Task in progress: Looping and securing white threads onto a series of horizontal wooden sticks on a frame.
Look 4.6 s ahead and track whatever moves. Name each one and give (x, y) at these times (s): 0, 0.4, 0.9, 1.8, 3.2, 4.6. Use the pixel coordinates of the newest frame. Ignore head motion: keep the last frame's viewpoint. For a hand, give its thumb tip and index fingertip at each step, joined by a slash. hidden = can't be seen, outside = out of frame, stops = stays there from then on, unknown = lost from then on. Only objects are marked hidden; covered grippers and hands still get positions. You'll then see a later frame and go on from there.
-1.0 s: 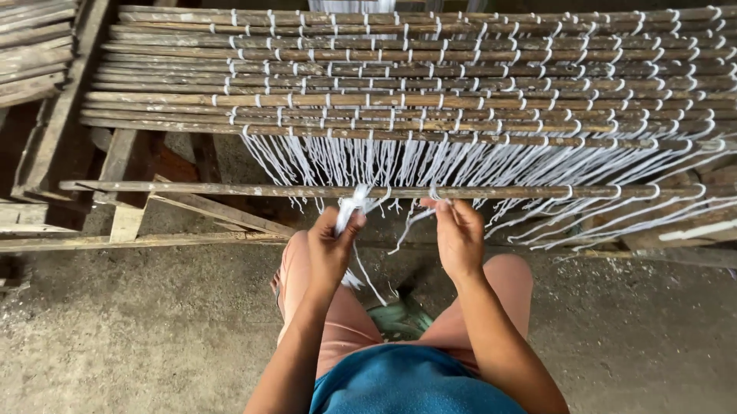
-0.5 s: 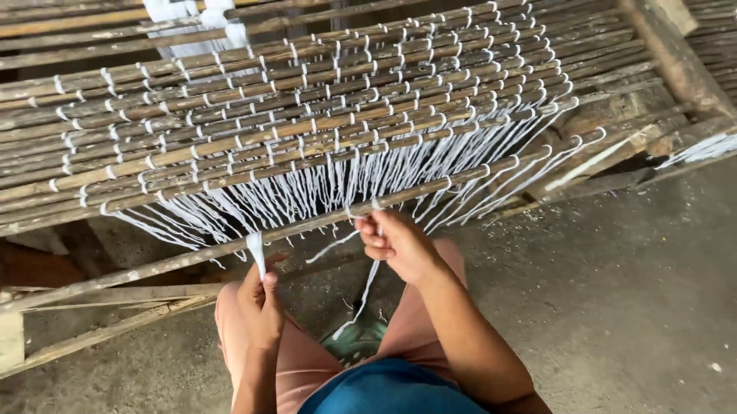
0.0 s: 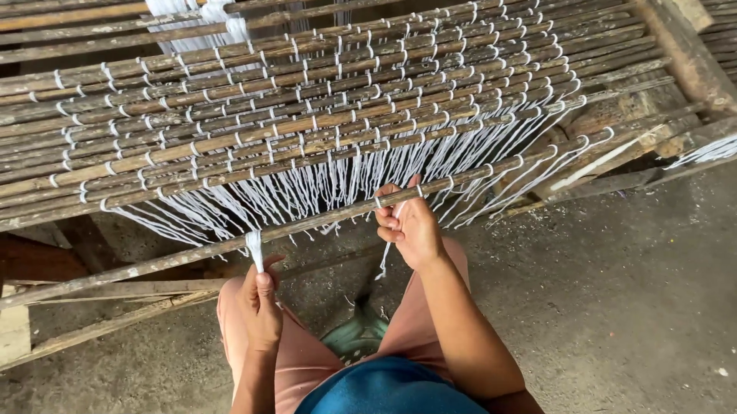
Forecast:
bunch of white threads: (256, 252) (270, 253) (269, 244) (248, 246) (232, 253) (232, 251)
single white thread: (401, 207) (389, 226) (399, 206) stops
single white thread: hidden hidden hidden (309, 232) (371, 215) (371, 215)
single white thread: hidden hidden hidden hidden (345, 234) (318, 232)
left hand: (260, 276)/(282, 259) (277, 269)/(284, 258) (266, 264)/(273, 259) (240, 262)/(251, 256) (242, 265)/(255, 249) (235, 275)/(243, 271)
right hand: (415, 182)/(380, 199) (349, 271)/(358, 271) (275, 253)/(275, 245) (270, 239)/(268, 231) (346, 213)/(322, 228) (228, 258)/(231, 252)

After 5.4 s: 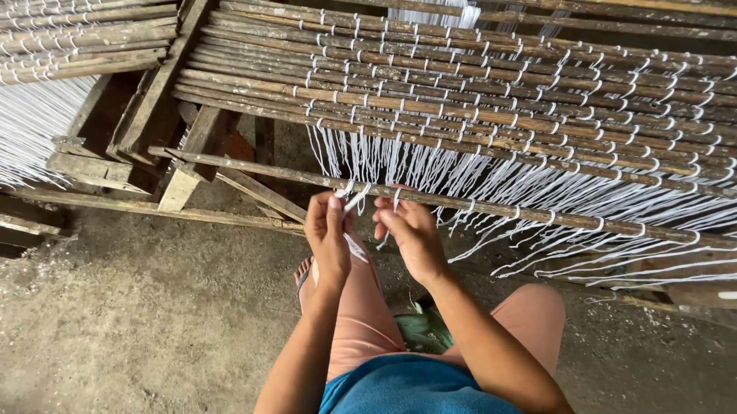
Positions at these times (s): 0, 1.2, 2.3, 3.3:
bunch of white threads: (346, 198) (322, 191) (313, 197) (307, 194)
single white thread: (394, 209) (413, 222) (424, 217) (424, 217)
single white thread: hidden hidden (331, 224) (355, 198)
left hand: (333, 199)/(342, 201) (322, 195)/(330, 199) (303, 205)/(307, 200) (300, 212)/(302, 209)
right hand: (385, 213)/(383, 203) (426, 199)/(392, 209) (342, 212)/(331, 208) (310, 210)/(298, 209)

